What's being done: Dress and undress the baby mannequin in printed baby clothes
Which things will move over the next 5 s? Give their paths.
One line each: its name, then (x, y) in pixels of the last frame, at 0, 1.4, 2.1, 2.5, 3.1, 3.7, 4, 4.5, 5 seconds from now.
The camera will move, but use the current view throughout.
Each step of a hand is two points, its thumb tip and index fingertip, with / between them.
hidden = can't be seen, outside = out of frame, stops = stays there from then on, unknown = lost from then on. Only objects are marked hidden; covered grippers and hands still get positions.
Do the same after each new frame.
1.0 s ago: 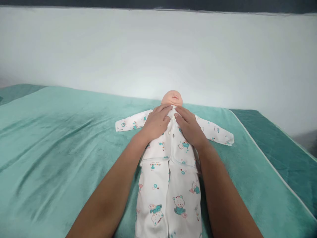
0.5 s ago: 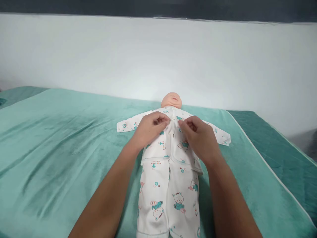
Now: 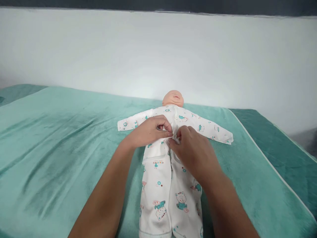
left hand: (172, 134)/(171, 134) (171, 128)/(167, 130) (174, 129)/(169, 130) (180, 130)/(175, 131) (178, 130)/(174, 131) (178, 131)/(176, 130) (177, 132)/(174, 131) (173, 127)/(175, 129) (173, 116)/(180, 110)
right hand: (174, 138)/(179, 140) (176, 138)/(178, 137) (183, 134)/(186, 138) (180, 130)/(182, 133) (179, 128)/(180, 134) (174, 137)/(177, 131) (172, 138)/(177, 132) (191, 121)/(193, 121) (177, 122)/(175, 111)

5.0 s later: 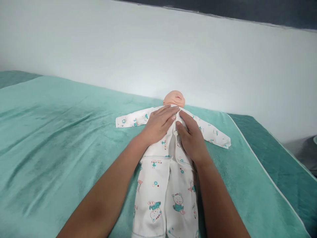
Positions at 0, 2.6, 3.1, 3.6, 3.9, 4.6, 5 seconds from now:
bundle of cream baby clothes: hidden hidden (163, 186) outside (238, 186) (255, 190) (255, 190)
right hand: (178, 123)/(177, 111) outside unknown

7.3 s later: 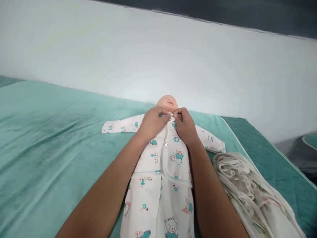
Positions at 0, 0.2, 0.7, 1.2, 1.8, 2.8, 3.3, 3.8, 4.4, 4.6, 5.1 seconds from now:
white printed baby shirt: (164, 143) (165, 142) (164, 144) (164, 143) (163, 147) (163, 145) (139, 134) (139, 150) (138, 141) (139, 141) (139, 144)
left hand: (169, 115)/(171, 118) (170, 115)/(170, 120) (167, 127)/(169, 129) (170, 126)/(168, 126) (166, 145)/(166, 146) (165, 138)/(157, 139) (123, 124)/(125, 121) (144, 118)/(149, 113) (132, 117)/(136, 114) stops
right hand: (175, 115)/(174, 115) (174, 116)/(173, 116) (173, 128)/(171, 127) (177, 124)/(176, 127) (168, 134)/(168, 137) (174, 129)/(173, 131) (197, 138)/(197, 141) (184, 125)/(177, 117) (147, 118)/(146, 114) (151, 122)/(149, 117) (141, 124)/(139, 121)

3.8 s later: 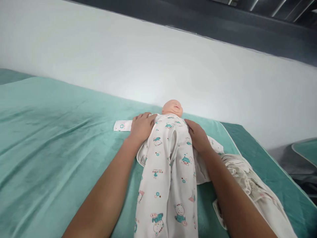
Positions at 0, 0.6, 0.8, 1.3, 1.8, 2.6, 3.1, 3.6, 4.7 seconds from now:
baby mannequin: (170, 138) (170, 138) (170, 138) (172, 137) (182, 138) (175, 138) (170, 135) (166, 133) (155, 132)
white printed baby shirt: (145, 149) (145, 141) (146, 141) (145, 143) (150, 143) (143, 143) (192, 153) (198, 152) (189, 151)
left hand: (153, 120)/(157, 116) (142, 118)/(145, 115) (141, 118)/(143, 115) (140, 117)/(143, 114) (139, 123)/(143, 116) (134, 120)/(137, 119) (139, 124)/(148, 116) (193, 136)/(194, 135) (181, 126)/(185, 123)
right hand: (189, 128)/(182, 121) (156, 120)/(155, 116) (159, 124)/(157, 118) (150, 125)/(148, 122) (162, 117)/(161, 117) (155, 119)/(151, 115) (194, 135)/(190, 124) (200, 131)/(197, 127) (207, 135)/(211, 130)

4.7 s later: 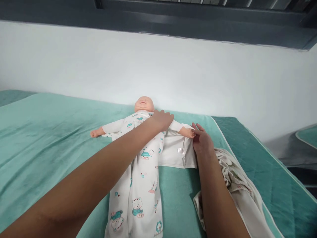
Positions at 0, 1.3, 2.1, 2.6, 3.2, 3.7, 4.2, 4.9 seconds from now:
white printed baby pants: (138, 177) (131, 175) (133, 185) (136, 182) (135, 178) (135, 185) (133, 183) (137, 192)
left hand: (164, 124)/(169, 121) (146, 119)/(141, 127) (126, 148)/(117, 152) (128, 148)/(125, 144) (128, 146)/(115, 153) (127, 167)/(121, 159) (126, 167)/(118, 164) (130, 235)/(122, 183)
right hand: (191, 130)/(196, 125) (141, 128)/(150, 127) (156, 153)/(164, 153) (159, 147)/(163, 149) (163, 150)/(168, 156) (149, 174)/(152, 161) (155, 166)/(156, 165) outside/(150, 187)

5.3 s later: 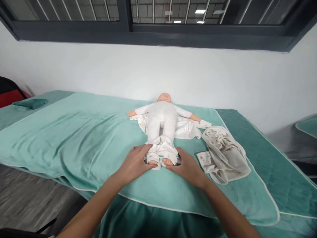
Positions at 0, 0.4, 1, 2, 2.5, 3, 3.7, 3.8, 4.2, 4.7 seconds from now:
baby mannequin: (162, 116) (162, 116) (162, 116) (162, 116) (162, 116) (162, 116) (163, 117) (164, 117) (144, 103) (117, 105)
white printed baby pants: (161, 151) (163, 168) (140, 158) (132, 196) (115, 142) (132, 132) (131, 139) stops
left hand: (155, 161)/(153, 148) (152, 168)/(154, 160) (109, 197)/(110, 167) (71, 175)/(74, 159) (106, 128)/(110, 104) (127, 127)/(126, 125) (158, 117)/(159, 120) (160, 114)/(161, 117) (138, 96)/(141, 104) (112, 100)/(114, 110)
right hand: (166, 163)/(173, 156) (167, 167)/(166, 168) (174, 169)/(178, 148) unknown

